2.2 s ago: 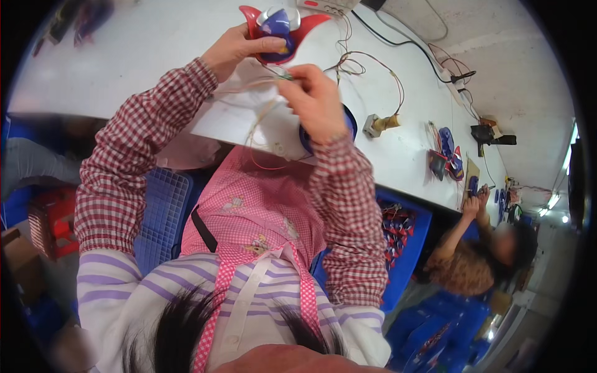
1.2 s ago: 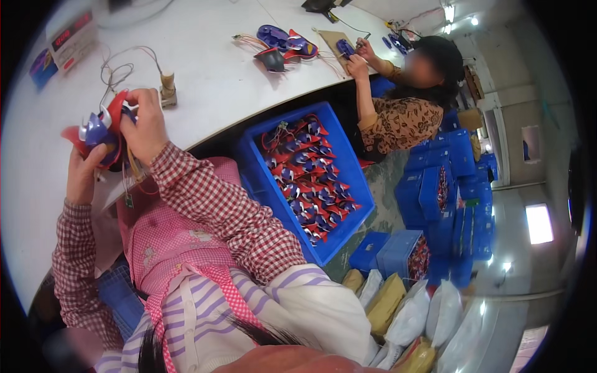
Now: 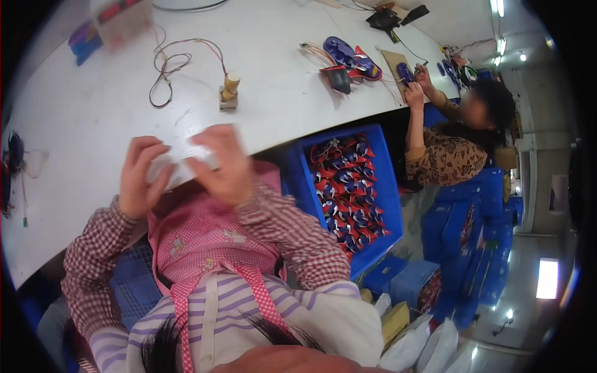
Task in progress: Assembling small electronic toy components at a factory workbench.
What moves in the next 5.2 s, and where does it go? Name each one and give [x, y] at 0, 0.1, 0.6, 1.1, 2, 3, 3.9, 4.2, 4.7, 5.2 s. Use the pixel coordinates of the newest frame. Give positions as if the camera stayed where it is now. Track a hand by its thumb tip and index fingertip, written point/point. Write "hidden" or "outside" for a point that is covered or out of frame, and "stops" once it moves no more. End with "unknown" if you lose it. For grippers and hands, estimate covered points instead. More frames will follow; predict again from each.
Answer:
purple horned toy head with red collar: [337, 78] [337, 78] [330, 74] [296, 136] [287, 138] [203, 155] [57, 180] [63, 157] [72, 122] [69, 142]
round blue toy base: [339, 50] [339, 50] [339, 50] [339, 50] [339, 58] [357, 59] [180, 132] [190, 123] [180, 134] [180, 134]
small circuit boards with wires: [312, 50] [312, 50] [312, 50] [277, 84] [273, 90] [281, 138] [99, 219] [111, 201] [98, 171] [87, 178]
wooden-handled test probe with metal block: [229, 92] [229, 92] [229, 92] [229, 92] [229, 92] [229, 92] [229, 92] [229, 92] [229, 92] [241, 78]
left hand: [160, 165]/[160, 144] [199, 169]/[201, 152] [277, 156]/[285, 142] [283, 146]/[302, 106] [272, 149]/[292, 120] [220, 207]/[211, 115] [61, 205]/[58, 174] [62, 166]/[65, 145] [82, 129]/[73, 129] [149, 193]/[144, 168]
right hand: [201, 152]/[206, 135] [302, 109]/[319, 95] [326, 82]/[339, 65] [293, 141]/[289, 118] [333, 58]/[335, 40] [357, 48]/[366, 49] [172, 145]/[186, 132] [166, 148]/[182, 134] [222, 110]/[233, 89] [231, 76]/[236, 69]

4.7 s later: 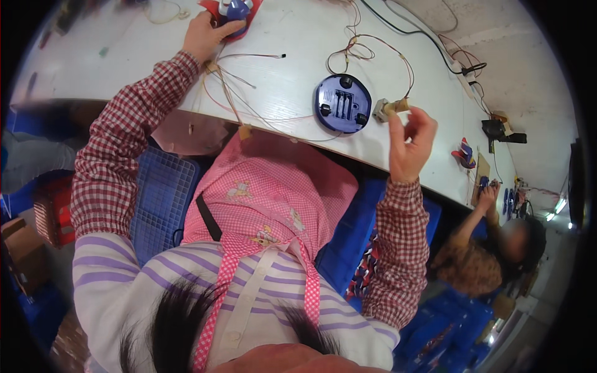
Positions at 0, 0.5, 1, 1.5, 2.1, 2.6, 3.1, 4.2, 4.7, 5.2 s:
small circuit boards with wires: [216, 71] [214, 66] [214, 66] [214, 66] [231, 92] [232, 93] [233, 92] [250, 80] [262, 70] [237, 76]
wooden-handled test probe with metal block: [390, 109] [401, 103] [355, 103] [349, 104] [351, 108] stops
left hand: [239, 26]/[225, 19] [294, 124]/[304, 102] [325, 87]/[323, 76] [325, 85]/[328, 72] [251, 139]/[252, 140] [245, 140]/[248, 142] [212, 73]/[206, 62] [231, 57]/[223, 58] [245, 52]/[237, 55] [229, 52]/[222, 58]
right hand: [386, 115]/[402, 108] [400, 97]/[401, 93] [350, 107]/[358, 96] [343, 105]/[351, 98] [282, 149]/[278, 132] [256, 131]/[251, 123] [258, 128]/[256, 118] [216, 126]/[218, 128] [228, 126]/[230, 126] [226, 134]/[225, 132]

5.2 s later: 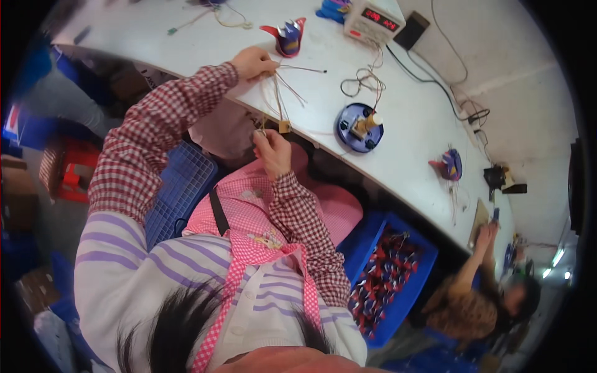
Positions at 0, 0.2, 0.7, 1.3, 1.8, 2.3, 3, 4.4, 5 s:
small circuit boards with wires: [275, 93] [274, 100] [268, 102] [272, 101] [282, 97] [278, 96] [278, 97] [282, 75] [282, 75]
wooden-handled test probe with metal block: [367, 124] [367, 124] [367, 124] [367, 124] [367, 124] [367, 124] [367, 124] [362, 138] [403, 131]
left hand: [276, 68]/[268, 72] [256, 70]/[256, 69] [253, 135]/[258, 136] [272, 139]/[278, 138] [278, 135]/[281, 137] [264, 134]/[267, 135] [254, 129]/[258, 134] [346, 151]/[353, 106] [275, 72]/[266, 46]
right hand: [258, 135]/[256, 134] [258, 140]/[256, 139] [259, 145]/[255, 142] [258, 157]/[259, 153] [291, 146]/[293, 136] [281, 138]/[283, 131] [271, 136]/[275, 134] [356, 136]/[362, 127] [420, 125]/[424, 124]

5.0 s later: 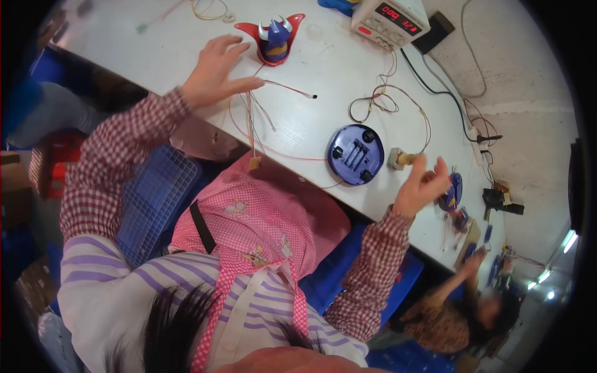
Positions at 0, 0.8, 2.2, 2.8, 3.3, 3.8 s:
purple horned toy head with red collar: [273, 41] [278, 29] [268, 54] [193, 56] [123, 28] outside
round blue toy base: [355, 155] [355, 155] [296, 66] [223, 61] [143, 26] outside
small circuit boards with wires: [252, 117] [272, 83] [254, 110] [195, 141] [138, 57] hidden
left hand: [258, 80]/[249, 46] [286, 42]/[290, 38] [259, 38]/[292, 53] [178, 53]/[245, 57] [131, 23]/[133, 22] [227, 8]/[230, 6]
right hand: [425, 158]/[431, 156] [262, 89]/[273, 73] [336, 90]/[337, 90] [304, 121]/[310, 119] [303, 136]/[308, 132] [310, 111]/[316, 110]

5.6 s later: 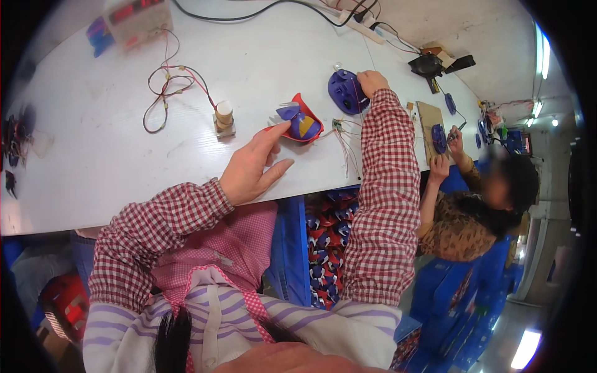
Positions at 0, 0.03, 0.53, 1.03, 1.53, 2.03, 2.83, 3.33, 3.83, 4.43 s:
purple horned toy head with red collar: [299, 122] [299, 122] [285, 108] [289, 106] [281, 107] [130, 242] [25, 219] [30, 180] [20, 255] [20, 255]
round blue toy base: [347, 91] [345, 93] [323, 108] [321, 140] [347, 165] [340, 180] [256, 187] [175, 222] [174, 237] [191, 292]
small circuit boards with wires: [340, 129] [340, 129] [317, 151] [293, 174] [294, 171] [205, 226] [68, 236] [81, 217] [78, 221] [76, 212]
left hand: [286, 164]/[285, 124] [288, 163]/[287, 125] [303, 135]/[298, 111] [290, 122]/[279, 98] [290, 127]/[269, 85] [153, 252]/[158, 194] [42, 220]/[28, 201] [50, 184]/[35, 164] [46, 238]/[27, 222] [121, 210]/[119, 192]
right hand: [357, 74]/[361, 79] [355, 77]/[359, 81] [337, 95]/[339, 97] [346, 135]/[345, 128] [367, 167]/[367, 153] [353, 194]/[355, 176] [279, 215]/[283, 201] [205, 254]/[195, 260] [195, 264]/[183, 268] [173, 287]/[171, 265]

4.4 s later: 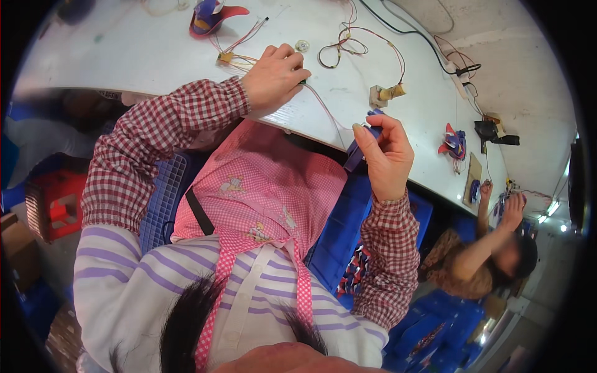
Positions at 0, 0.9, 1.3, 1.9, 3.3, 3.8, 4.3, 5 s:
wooden-handled test probe with metal block: [385, 94] [385, 94] [387, 101] [363, 110] [360, 116] stops
round blue toy base: [364, 142] [340, 116] [340, 118] [342, 114] [349, 115] stops
small circuit boards with wires: [239, 62] [194, 88] [194, 88] [194, 88] [194, 88] [216, 92] [220, 92] [216, 87]
left hand: [297, 84]/[306, 73] [304, 110]/[305, 89] [330, 95]/[319, 83] [326, 90]/[327, 78] [274, 119]/[284, 100] [172, 81]/[183, 62] [180, 75]/[183, 67] [206, 122]/[209, 109]
right hand: [356, 131]/[368, 116] [366, 107]/[381, 94] [383, 98]/[393, 96] [358, 106]/[371, 101] [352, 139]/[366, 127] [273, 96]/[278, 82] [262, 117]/[258, 104] [263, 95]/[256, 94]

